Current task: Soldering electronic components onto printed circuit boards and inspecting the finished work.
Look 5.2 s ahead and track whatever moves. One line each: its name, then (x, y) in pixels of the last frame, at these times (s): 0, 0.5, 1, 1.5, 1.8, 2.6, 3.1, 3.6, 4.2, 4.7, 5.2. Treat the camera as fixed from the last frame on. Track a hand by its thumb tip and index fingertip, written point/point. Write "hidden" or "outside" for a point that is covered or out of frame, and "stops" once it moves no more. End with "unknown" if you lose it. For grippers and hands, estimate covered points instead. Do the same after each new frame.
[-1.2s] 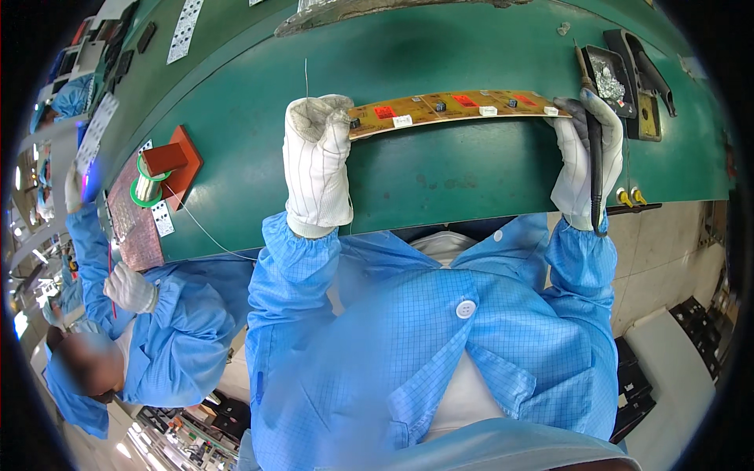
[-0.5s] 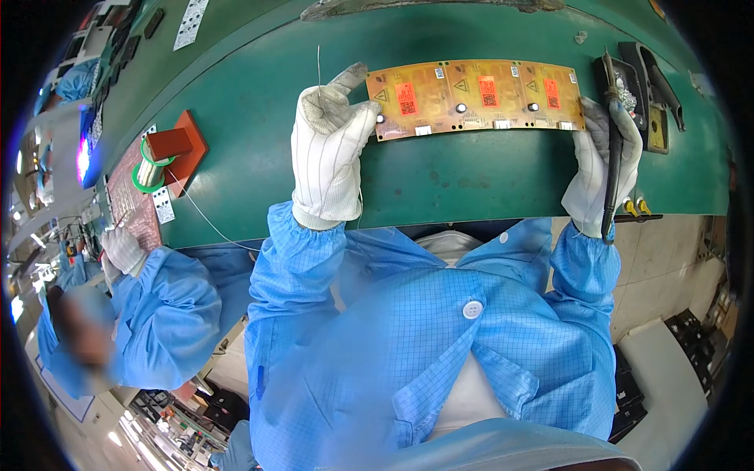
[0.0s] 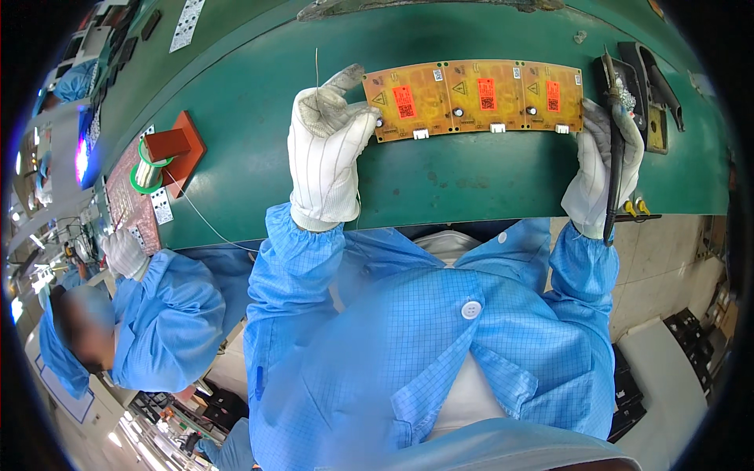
circuit board panel, white and yellow sides: (476, 97) (478, 103) (526, 117) (548, 123) (546, 121) (547, 125) (550, 126) (499, 120) (161, 64) outside hidden
black soldering iron: (617, 146) (618, 145) (614, 152) (612, 157) (611, 155) (613, 156) (616, 156) (610, 161) (641, 167) (641, 176) hidden
thin solder wire: (317, 85) (316, 80) (335, 82) (334, 81) (334, 81) (336, 83) (339, 82) (330, 84) (129, 119) hidden hidden
left hand: (370, 118)/(344, 98) (354, 100)/(344, 90) (363, 103)/(356, 105) (360, 105)/(354, 102) (359, 104)/(354, 103) (360, 108)/(356, 105) (364, 106)/(361, 105) (371, 116)/(357, 103) (166, 105)/(162, 105) outside outside
right hand: (589, 135)/(615, 108) (595, 134)/(617, 114) (596, 132)/(613, 113) (592, 133)/(606, 113) (593, 132)/(606, 113) (595, 132)/(608, 112) (599, 133)/(613, 115) (592, 138)/(605, 117) (633, 159)/(642, 145) (640, 162)/(648, 150) unknown

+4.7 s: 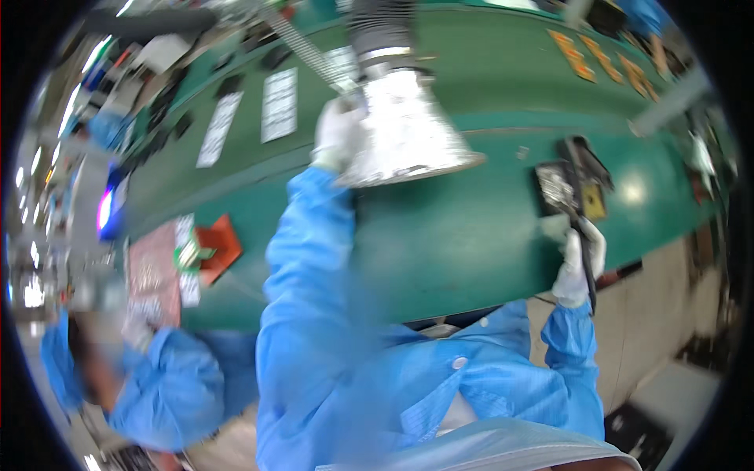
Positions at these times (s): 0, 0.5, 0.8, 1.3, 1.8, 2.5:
circuit board panel, white and yellow sides: (342, 67) hidden hidden hidden hidden (345, 115)
circuit board panel, white and yellow sides: (571, 55) (571, 55) (576, 54) (585, 53) (597, 170) (397, 235)
black soldering iron: (583, 241) (625, 113) (599, 93) (605, 81) (669, 202) (593, 282)
thin solder wire: hidden hidden hidden hidden (308, 116) (244, 357)
left hand: (360, 112)/(358, 103) (328, 141)/(362, 127) (327, 172)/(342, 159) (322, 176)/(340, 166) (343, 125)/(340, 116) (406, 267)/(378, 255)
right hand: (579, 231)/(585, 218) (611, 90)/(612, 85) (591, 78)/(596, 72) (603, 70)/(604, 63) (652, 188)/(652, 179) (583, 270)/(594, 250)

